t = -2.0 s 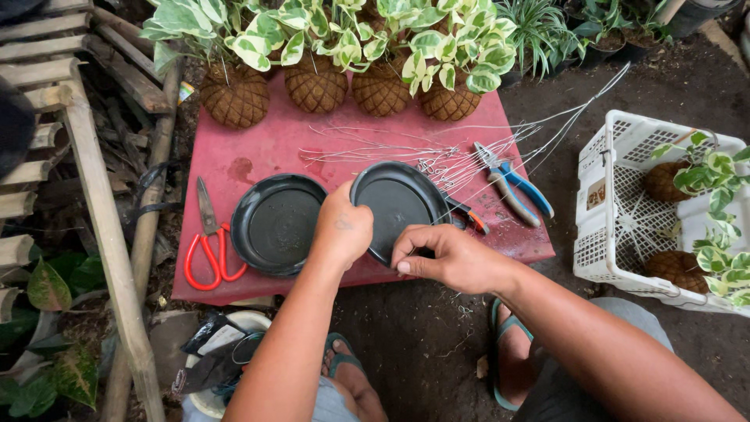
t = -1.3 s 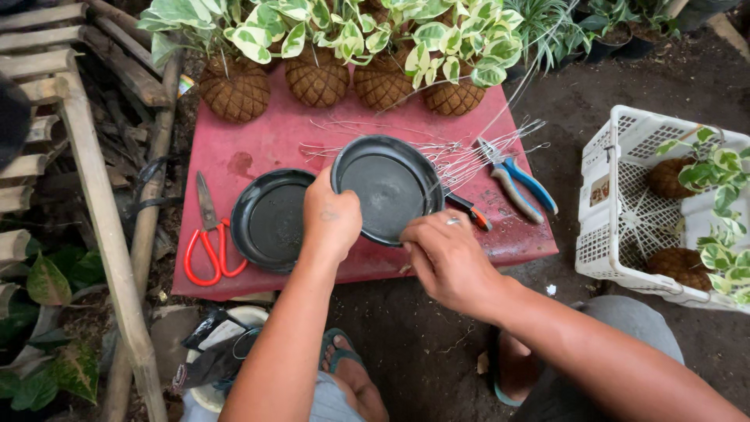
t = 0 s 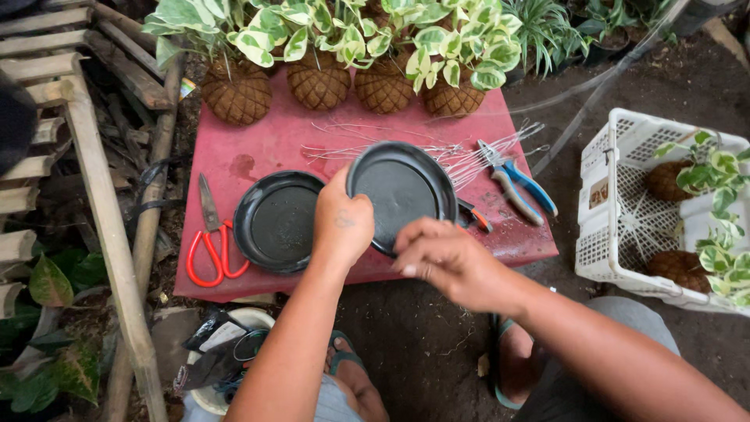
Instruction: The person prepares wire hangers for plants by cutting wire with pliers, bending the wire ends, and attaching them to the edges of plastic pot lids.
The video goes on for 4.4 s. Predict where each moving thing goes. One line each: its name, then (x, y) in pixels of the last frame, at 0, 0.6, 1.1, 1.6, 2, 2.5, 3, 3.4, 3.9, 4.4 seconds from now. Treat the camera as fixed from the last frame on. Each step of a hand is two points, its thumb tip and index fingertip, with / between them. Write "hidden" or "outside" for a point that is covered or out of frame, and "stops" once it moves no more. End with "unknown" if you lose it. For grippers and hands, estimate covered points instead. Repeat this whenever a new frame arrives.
black plastic pot lid: (401, 198) (413, 221) (443, 236) (428, 235) (436, 246) (441, 245) (432, 241) (437, 200) (428, 198) (429, 193)
three-strand wire hanger: (562, 117) (565, 129) (588, 167) (578, 194) (585, 204) (598, 172) (595, 181) (588, 184) (604, 297) (465, 244)
left hand: (357, 196)/(363, 161) (375, 178)/(364, 159) (428, 219)/(427, 196) (401, 228)/(402, 225) (399, 197)/(397, 197) (399, 191)/(403, 193) (411, 188)/(415, 190) (440, 215)/(409, 165) (420, 206)/(429, 175) (413, 206)/(413, 169)
right hand: (406, 270)/(403, 271) (416, 249)/(406, 227) (443, 207)/(434, 203) (448, 204)/(436, 209) (474, 189)/(460, 199) (489, 186)/(472, 195) (493, 184)/(475, 194) (496, 176)/(478, 187) (463, 195)/(457, 205) (444, 212)/(435, 208)

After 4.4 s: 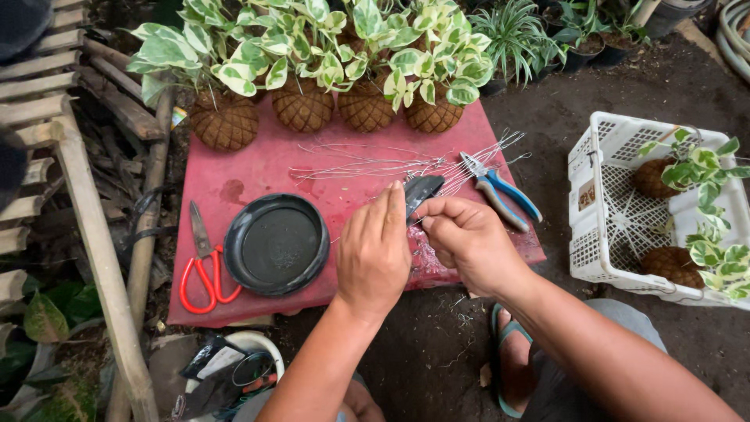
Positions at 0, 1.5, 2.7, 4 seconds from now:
black plastic pot lid: (412, 205) (417, 240) (370, 213) (378, 283)
three-strand wire hanger: (451, 252) (432, 236) (457, 302) (470, 262)
left hand: (398, 218)/(395, 183) (400, 233)/(404, 181) (324, 190)/(330, 153) (367, 239)/(374, 217)
right hand: (429, 223)/(420, 219) (429, 228)/(412, 228) (481, 167)/(464, 158) (403, 239)/(418, 228)

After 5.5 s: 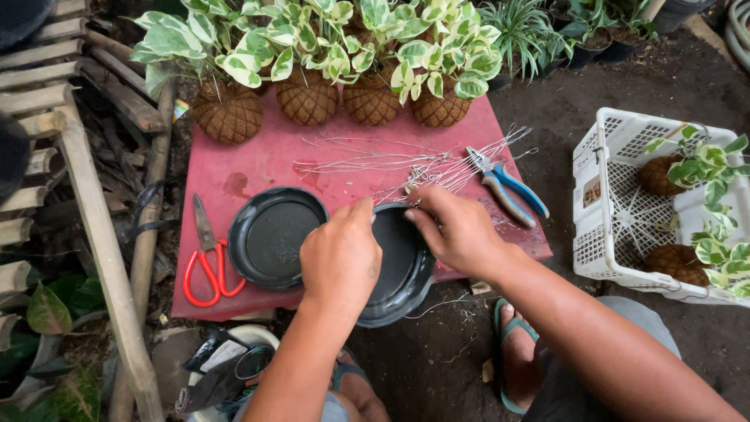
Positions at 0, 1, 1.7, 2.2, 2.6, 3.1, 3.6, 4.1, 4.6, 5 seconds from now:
black plastic pot lid: (384, 265) (383, 258) (383, 237) (382, 215) (384, 225) (390, 227) (407, 219) (400, 237) (393, 255) (400, 254)
three-strand wire hanger: (451, 302) (430, 312) (512, 279) (425, 316) (430, 257) (414, 316) (427, 329) (429, 326) (422, 317) (388, 328)
left hand: (366, 218)/(368, 209) (365, 228)/(371, 201) (361, 217)/(364, 186) (367, 214)/(375, 183) (369, 222)/(378, 190) (375, 220)/(379, 194) (392, 226)/(402, 196) (423, 230)/(413, 218) (402, 223)/(394, 223) (381, 205)/(375, 209)
right hand: (413, 217)/(411, 198) (426, 202)/(427, 207) (415, 207)/(417, 202) (428, 198)/(422, 204) (410, 212)/(416, 196) (418, 215)/(414, 204) (430, 203)/(433, 208) (414, 204)/(423, 209) (408, 205)/(409, 222) (399, 226)/(394, 227)

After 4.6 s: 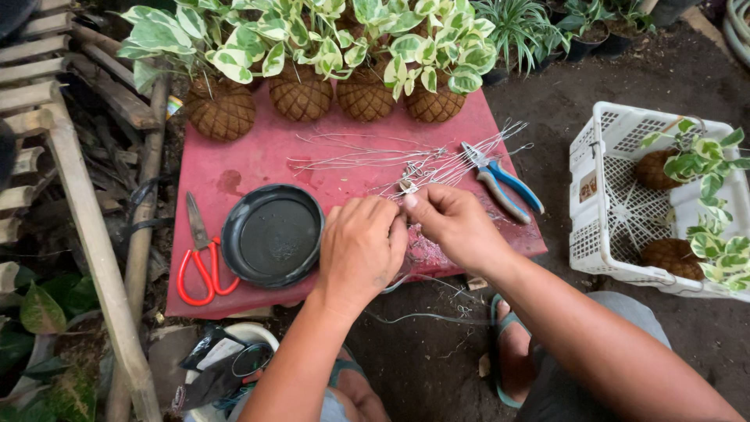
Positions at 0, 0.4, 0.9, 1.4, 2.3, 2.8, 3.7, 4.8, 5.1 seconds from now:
black plastic pot lid: (393, 252) (399, 251) (408, 232) (410, 240) (427, 233) (428, 214) (433, 285) (441, 258) (462, 266)
three-strand wire hanger: (422, 314) (387, 324) (380, 316) (385, 318) (374, 298) (374, 301) (421, 322) (425, 327) (427, 328)
left hand: (402, 220)/(393, 220) (380, 202)/(375, 206) (378, 205)/(384, 207) (391, 214)/(391, 214) (396, 208)/(396, 208) (384, 209)/(393, 219) (395, 224)/(398, 217) (402, 218)/(394, 218) (416, 233)/(406, 231)
right hand: (408, 202)/(409, 219) (398, 223)/(394, 225) (410, 224)/(399, 222) (412, 211)/(421, 226) (408, 214)/(410, 225) (404, 219)/(408, 223) (417, 223)/(428, 236) (421, 225)/(435, 240) (434, 231)/(445, 241)

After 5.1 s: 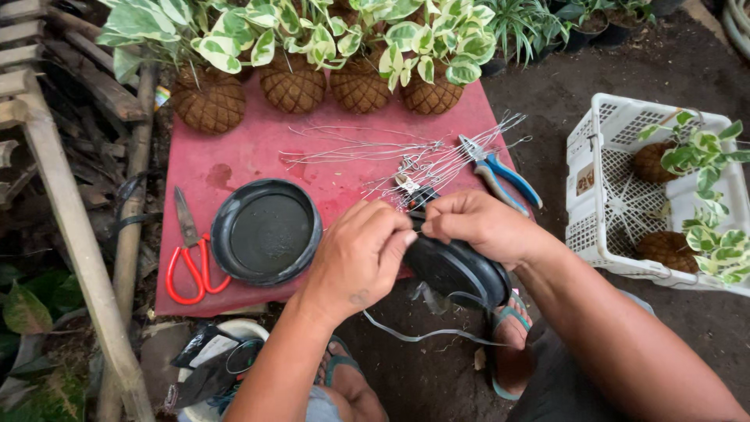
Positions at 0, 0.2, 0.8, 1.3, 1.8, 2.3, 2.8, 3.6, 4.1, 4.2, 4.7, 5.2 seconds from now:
black plastic pot lid: (457, 265) (456, 266) (422, 218) (411, 204) (411, 204) (417, 219) (371, 198) (271, 224) (271, 223) (270, 224) (270, 233) (270, 233)
three-strand wire hanger: (422, 328) (422, 326) (430, 336) (421, 326) (380, 312) (374, 327) (394, 315) (471, 286) (455, 282) (421, 296) (459, 253) (461, 238)
left hand: (410, 231)/(400, 229) (416, 242)/(405, 242) (373, 195)/(372, 218) (409, 236)/(365, 167) (381, 207)/(379, 170) (382, 207)/(386, 169) (311, 185)/(311, 151) (219, 216)/(217, 198) (219, 216)/(215, 196) (223, 222)/(222, 209) (485, 308)/(451, 258) (419, 216)/(430, 221)
right hand: (429, 228)/(441, 239) (425, 229)/(438, 242) (415, 217)/(401, 213) (419, 208)/(397, 179) (415, 204)/(401, 205) (412, 212)/(398, 208) (422, 227)/(404, 228) (501, 161)/(479, 163) (494, 162)/(473, 163) (491, 162)/(473, 161) (498, 150)/(494, 142) (486, 182)/(463, 150)

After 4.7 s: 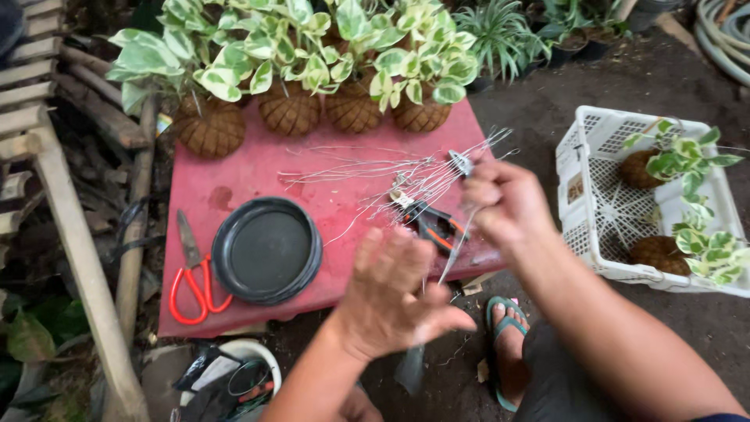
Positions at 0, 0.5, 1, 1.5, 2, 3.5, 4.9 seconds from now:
three-strand wire hanger: (451, 260) (448, 244) (494, 219) (515, 214) (500, 173) hidden hidden
bundle of wire hangers: (443, 172) (443, 172) (443, 172) (443, 172) (443, 172) (545, 130) (513, 167)
left hand: (473, 310)/(439, 263) (407, 225)/(419, 229) (473, 251)/(478, 274) (478, 265)/(482, 283) (439, 222)/(444, 216) (503, 200)/(470, 155) (463, 235)/(460, 239)
right hand: (484, 161)/(480, 153) (469, 191)/(448, 162) (553, 114)/(543, 128) (587, 96)/(579, 106) (560, 122)/(551, 130) (574, 69)/(551, 112) (531, 91)/(535, 150)

